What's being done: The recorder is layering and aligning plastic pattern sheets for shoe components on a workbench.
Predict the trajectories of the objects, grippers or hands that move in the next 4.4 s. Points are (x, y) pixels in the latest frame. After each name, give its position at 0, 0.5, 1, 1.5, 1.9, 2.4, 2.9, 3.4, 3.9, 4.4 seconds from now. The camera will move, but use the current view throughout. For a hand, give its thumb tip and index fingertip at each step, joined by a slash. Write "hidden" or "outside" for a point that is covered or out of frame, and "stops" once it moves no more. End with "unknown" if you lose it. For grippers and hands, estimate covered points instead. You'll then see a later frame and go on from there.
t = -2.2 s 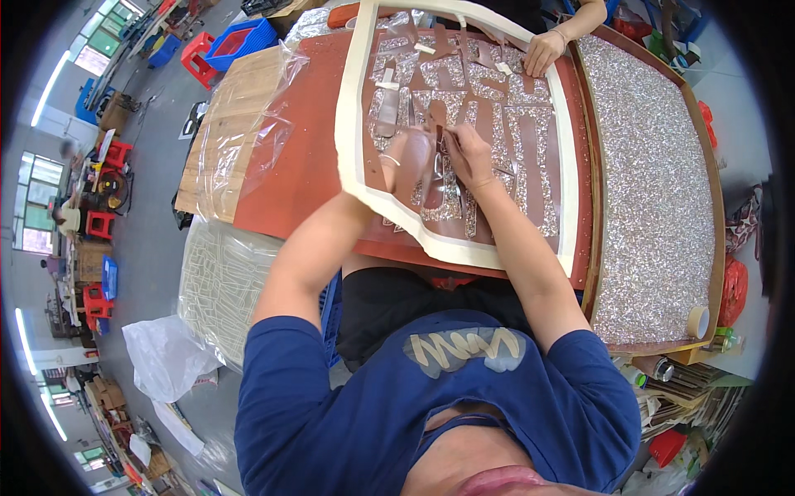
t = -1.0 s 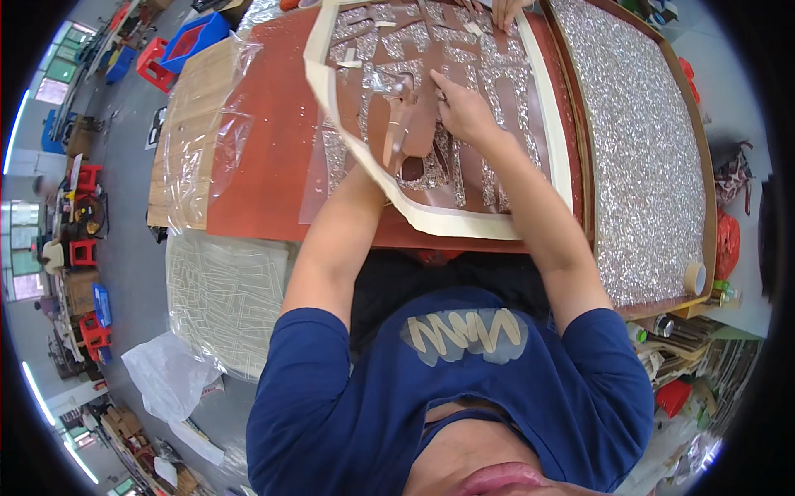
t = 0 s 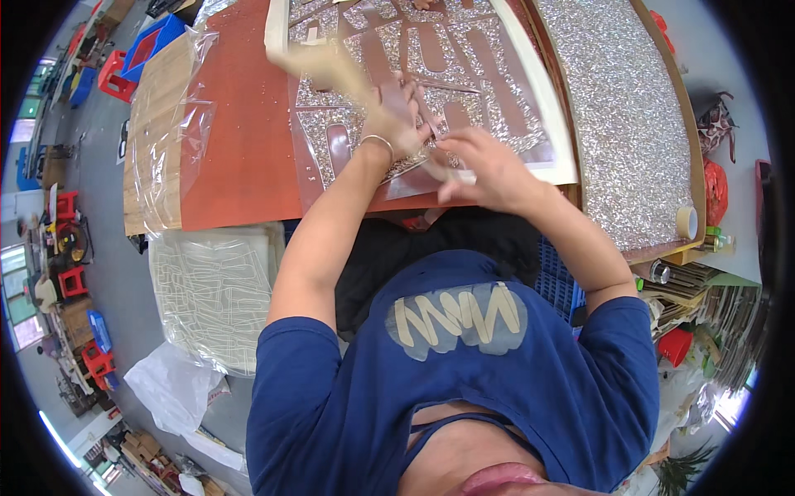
brown cut-out stencil sheet with cream tape border: (420, 64) (409, 65) (402, 61) (410, 16) (391, 65) (387, 52) (387, 53) (386, 59) (393, 39) (390, 42)
left hand: (431, 116)/(413, 84) (441, 140)/(419, 89) (457, 135)/(439, 86) (459, 160)/(433, 93) unknown
right hand: (443, 188)/(446, 150) (477, 157)/(474, 153) (473, 184)/(473, 174) (554, 64)/(562, 69) (451, 83)/(457, 84) (432, 78)/(435, 75) (431, 47)/(428, 44) (394, 52)/(407, 45) (409, 17)/(409, 20) (467, 62)/(469, 60)

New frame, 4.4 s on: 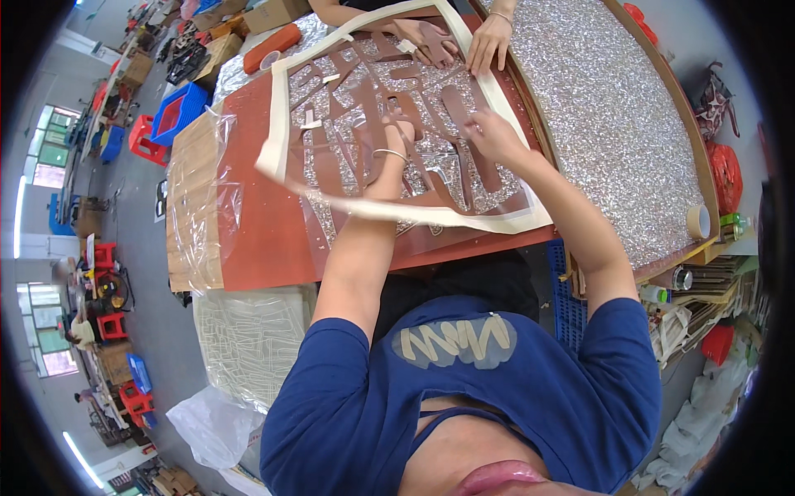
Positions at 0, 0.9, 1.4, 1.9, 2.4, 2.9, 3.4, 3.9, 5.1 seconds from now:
brown cut-out stencil sheet with cream tape border: (400, 118) (416, 116) (428, 108) (426, 113) (412, 139) (412, 143) (410, 141) (401, 135) (409, 89)
left hand: (393, 119)/(396, 126) (445, 121)/(442, 109) (462, 137)/(457, 133) (468, 153)/(469, 139) (472, 162)/(475, 142) (475, 160)/(479, 140) (487, 163)/(480, 137) (494, 159)/(489, 134) (522, 187)/(493, 141)
right hand: (465, 129)/(469, 125) (472, 149)/(468, 134) (482, 201)/(489, 147) (549, 165)/(550, 162) (492, 147)/(500, 134) (487, 145)/(492, 144) (496, 164)/(506, 160) (533, 151)/(536, 148) (614, 13)/(607, 11)

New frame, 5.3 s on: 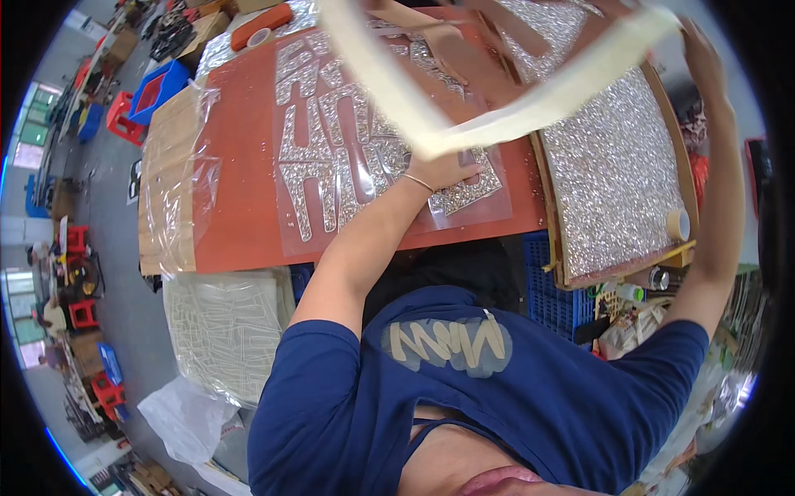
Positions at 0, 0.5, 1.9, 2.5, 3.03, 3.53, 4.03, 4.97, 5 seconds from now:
brown cut-out stencil sheet with cream tape border: (503, 50) (586, 63) (582, 74) stops
left hand: (485, 172)/(458, 121) (467, 159)/(431, 112) (293, 221)/(282, 211) (286, 227)/(283, 218) (275, 232)/(270, 222) (277, 232)/(273, 222) (311, 237)/(289, 213) (281, 231)/(279, 228) (282, 231)/(280, 230)
right hand: (685, 31)/(679, 16) (669, 129)/(664, 110) (592, 217)/(595, 215) (406, 212)/(398, 206) (338, 232)/(323, 227) (340, 231)/(327, 225) (395, 191)/(386, 184) (317, 238)/(313, 234) (309, 238)/(304, 235)

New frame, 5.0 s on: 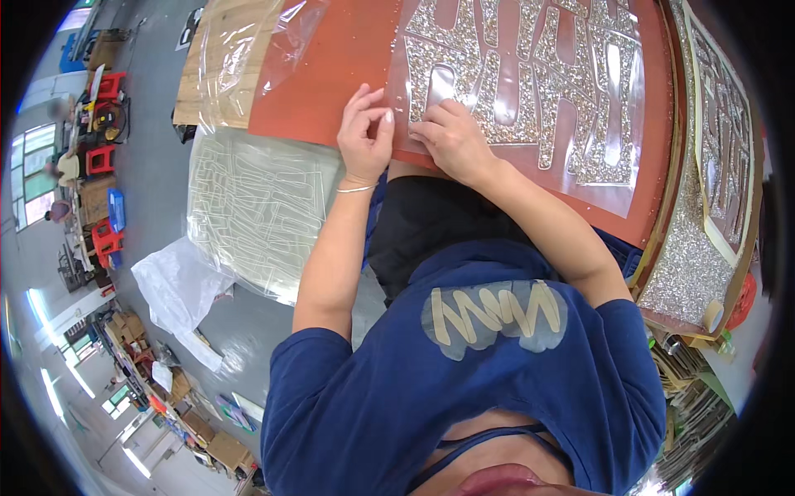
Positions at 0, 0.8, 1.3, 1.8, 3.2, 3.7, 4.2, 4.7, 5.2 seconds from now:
left hand: (388, 115)/(386, 112) (412, 137)/(410, 130) (444, 172)/(437, 144) (474, 186)/(458, 133) (489, 193)/(483, 134) unknown
right hand: (421, 136)/(418, 130) (529, 137)/(527, 126) (471, 149)/(461, 138) (661, 209)/(665, 200) (523, 147)/(519, 133) (663, 258)/(665, 250) (667, 237)/(668, 233) (505, 149)/(501, 139) (659, 217)/(663, 204)

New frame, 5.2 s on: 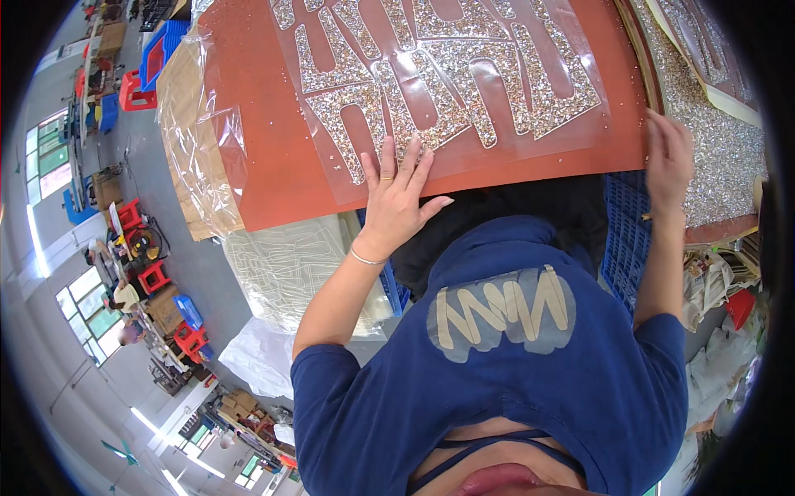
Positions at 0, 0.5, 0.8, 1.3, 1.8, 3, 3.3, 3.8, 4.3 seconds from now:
left hand: (447, 201)/(426, 149) (465, 201)/(440, 138) (463, 198)/(433, 135) (480, 189)/(443, 130) (477, 190)/(453, 126) (486, 178)/(447, 131) (488, 173)/(454, 122) (487, 177)/(467, 120) (489, 171)/(470, 126)
right hand: (653, 127)/(651, 110) (678, 151)/(677, 144) (572, 115)/(568, 102) (479, 125)/(467, 117) (674, 142)/(672, 126) (488, 131)/(484, 122) (481, 131)/(469, 119) (675, 140)/(673, 125) (665, 136)/(663, 131)

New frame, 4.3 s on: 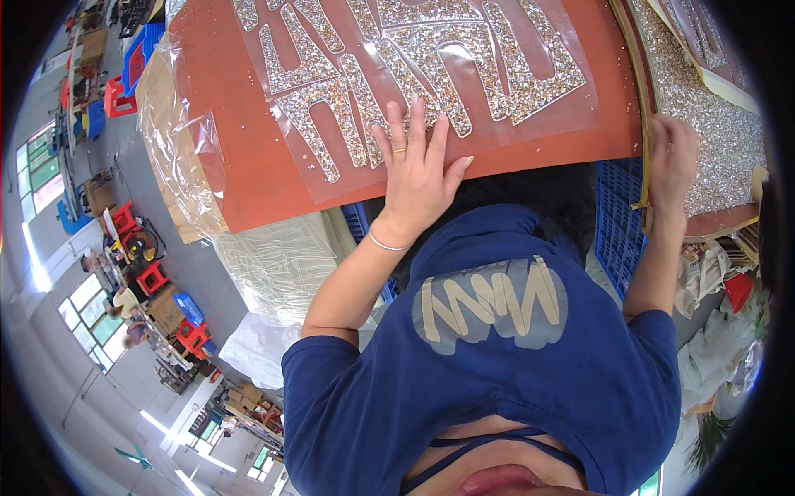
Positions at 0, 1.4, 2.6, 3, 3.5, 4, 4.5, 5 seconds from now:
left hand: (467, 162)/(445, 117) (485, 181)/(469, 127) (517, 165)/(498, 111) (519, 172)/(507, 109) (503, 178)/(500, 114) (506, 192)/(494, 126) (524, 192)/(517, 125) (528, 183)/(530, 116)
right hand: (660, 124)/(658, 118) (669, 142)/(670, 133) (599, 123)/(587, 100) (670, 146)/(669, 132) (664, 136)/(666, 132) (530, 143)/(520, 128) (660, 137)/(659, 118) (669, 145)/(670, 140)

